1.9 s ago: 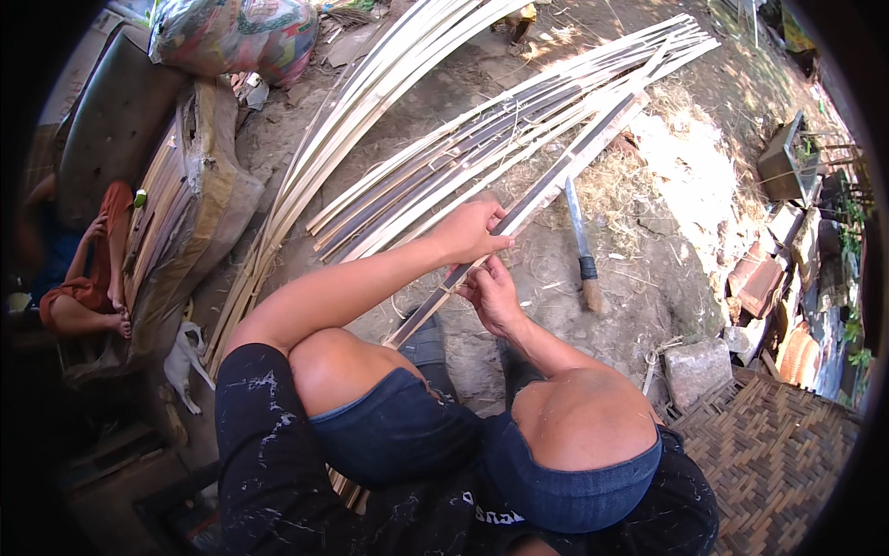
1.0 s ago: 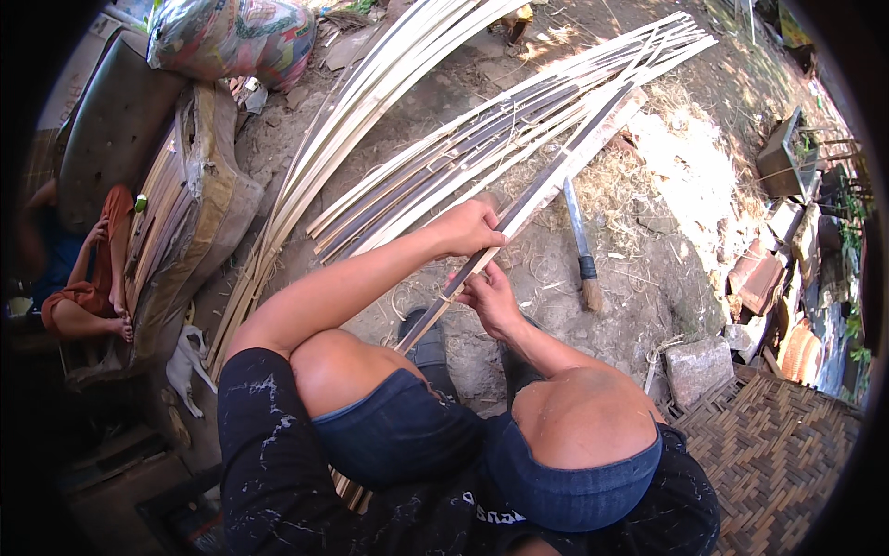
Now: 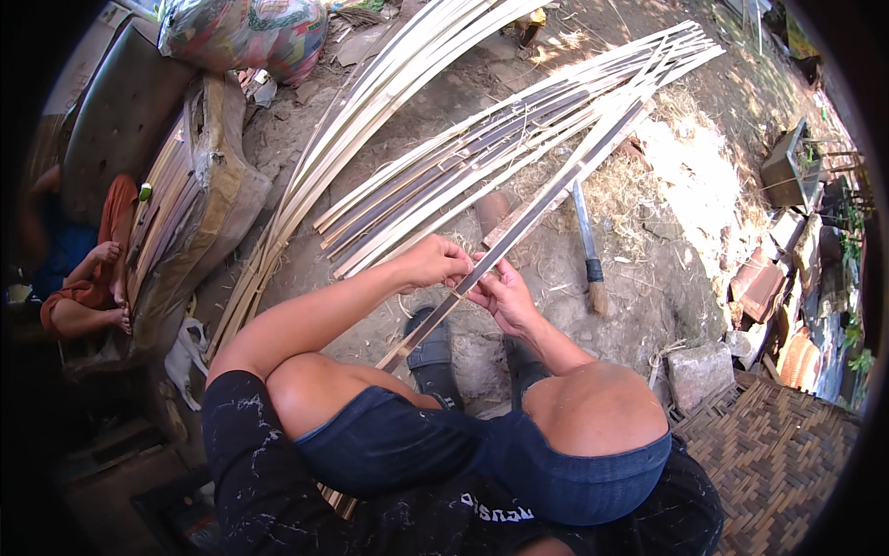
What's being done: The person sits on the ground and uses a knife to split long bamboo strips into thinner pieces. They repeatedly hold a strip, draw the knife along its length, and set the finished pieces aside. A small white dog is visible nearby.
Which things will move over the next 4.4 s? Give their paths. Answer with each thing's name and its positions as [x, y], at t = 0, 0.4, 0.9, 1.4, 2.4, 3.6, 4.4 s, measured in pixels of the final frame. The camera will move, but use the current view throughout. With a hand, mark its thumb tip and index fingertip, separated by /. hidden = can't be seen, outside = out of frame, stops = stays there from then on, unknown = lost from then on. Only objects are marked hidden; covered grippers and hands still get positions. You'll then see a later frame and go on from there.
tied bundle of dark-faced bamboo strips: [517, 229] [514, 235] [501, 234] [516, 227] [290, 45] [329, 76] [337, 107]
left hand: [471, 268]/[470, 273] [458, 269]/[459, 273] [435, 274]/[442, 281] [421, 324]/[415, 337] [285, 77]/[287, 76] [324, 86]/[315, 79] [416, 172]/[412, 151]
right hand: [481, 271]/[476, 256] [489, 260]/[476, 257] [479, 251]/[468, 255] [531, 197]/[527, 202] [438, 193]/[437, 175] [530, 248]/[522, 245] [597, 265]/[614, 241]

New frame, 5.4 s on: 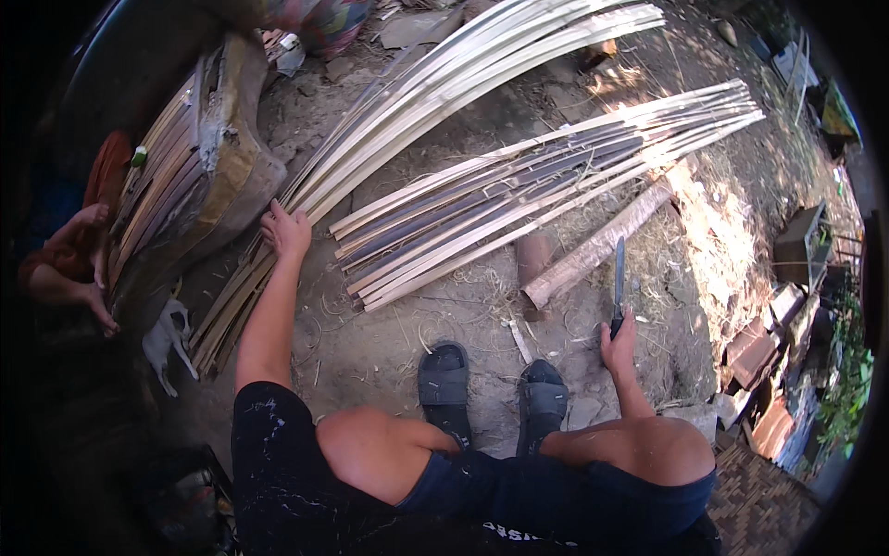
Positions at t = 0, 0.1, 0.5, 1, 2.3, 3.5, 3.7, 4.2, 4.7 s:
long knife with black-wrapped handle: [618, 303] [615, 306] [610, 319] [594, 324] [613, 306] [625, 309] [624, 311] [606, 316] [520, 363]
pale bamboo strip with forked tip: hidden hidden [554, 223] [574, 207] [611, 254] [582, 211] [510, 248] stops
thin pale bamboo strip: hidden hidden hidden hidden hidden hidden hidden [596, 157] [633, 218]
left hand: [302, 211]/[275, 200] [334, 200]/[314, 182] [490, 236]/[486, 225] [485, 241]/[482, 233] [499, 295]/[491, 309] [475, 243]/[469, 234] [466, 231]/[458, 220] [520, 175]/[505, 182] [593, 229]/[579, 234]
right hand: [605, 326]/[627, 308] [605, 325]/[630, 308] [597, 328]/[618, 320] [587, 336]/[601, 327] [608, 333]/[616, 312] [621, 323]/[623, 315] [620, 324]/[622, 315] [592, 332]/[602, 324] [542, 383]/[542, 361]

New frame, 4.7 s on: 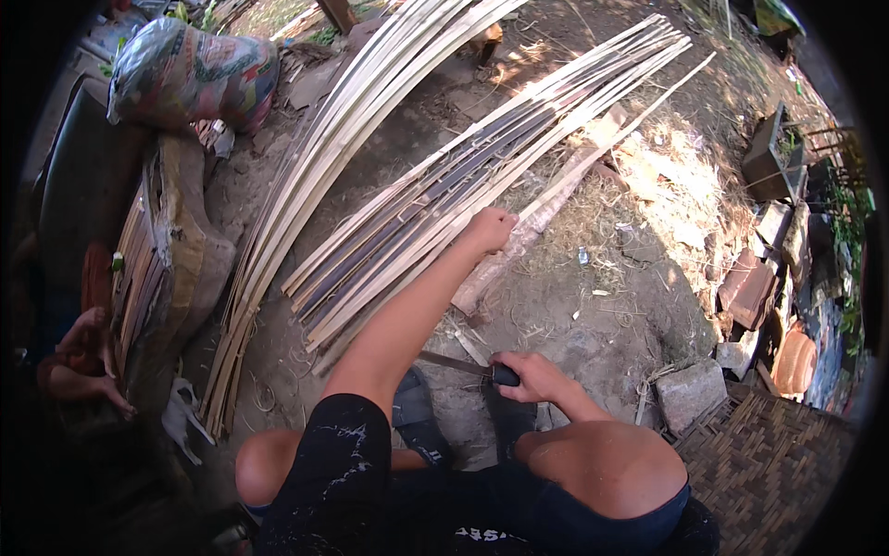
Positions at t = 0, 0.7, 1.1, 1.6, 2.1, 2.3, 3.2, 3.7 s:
long knife with black-wrapped handle: [479, 370] [487, 313] [462, 341] [459, 328] [538, 308] [548, 288] [482, 331] [503, 302]
thin pale bamboo strip: [549, 195] [553, 221] [546, 218] [546, 219] [546, 228] [526, 235] [542, 233] [535, 245]
left hand: [516, 219]/[507, 229] [555, 222]/[554, 222] [563, 216]/[558, 219] [555, 214]/[551, 213] [478, 242]/[474, 237] [429, 317]/[412, 328] [411, 350]/[407, 350] [396, 363]/[388, 372]
right hand: [503, 385]/[499, 363] [508, 361]/[506, 358] [504, 368]/[499, 370] [492, 361]/[489, 363] [529, 334]/[532, 326] [556, 320]/[565, 290] [517, 335]/[521, 316] [532, 336]/[537, 316]

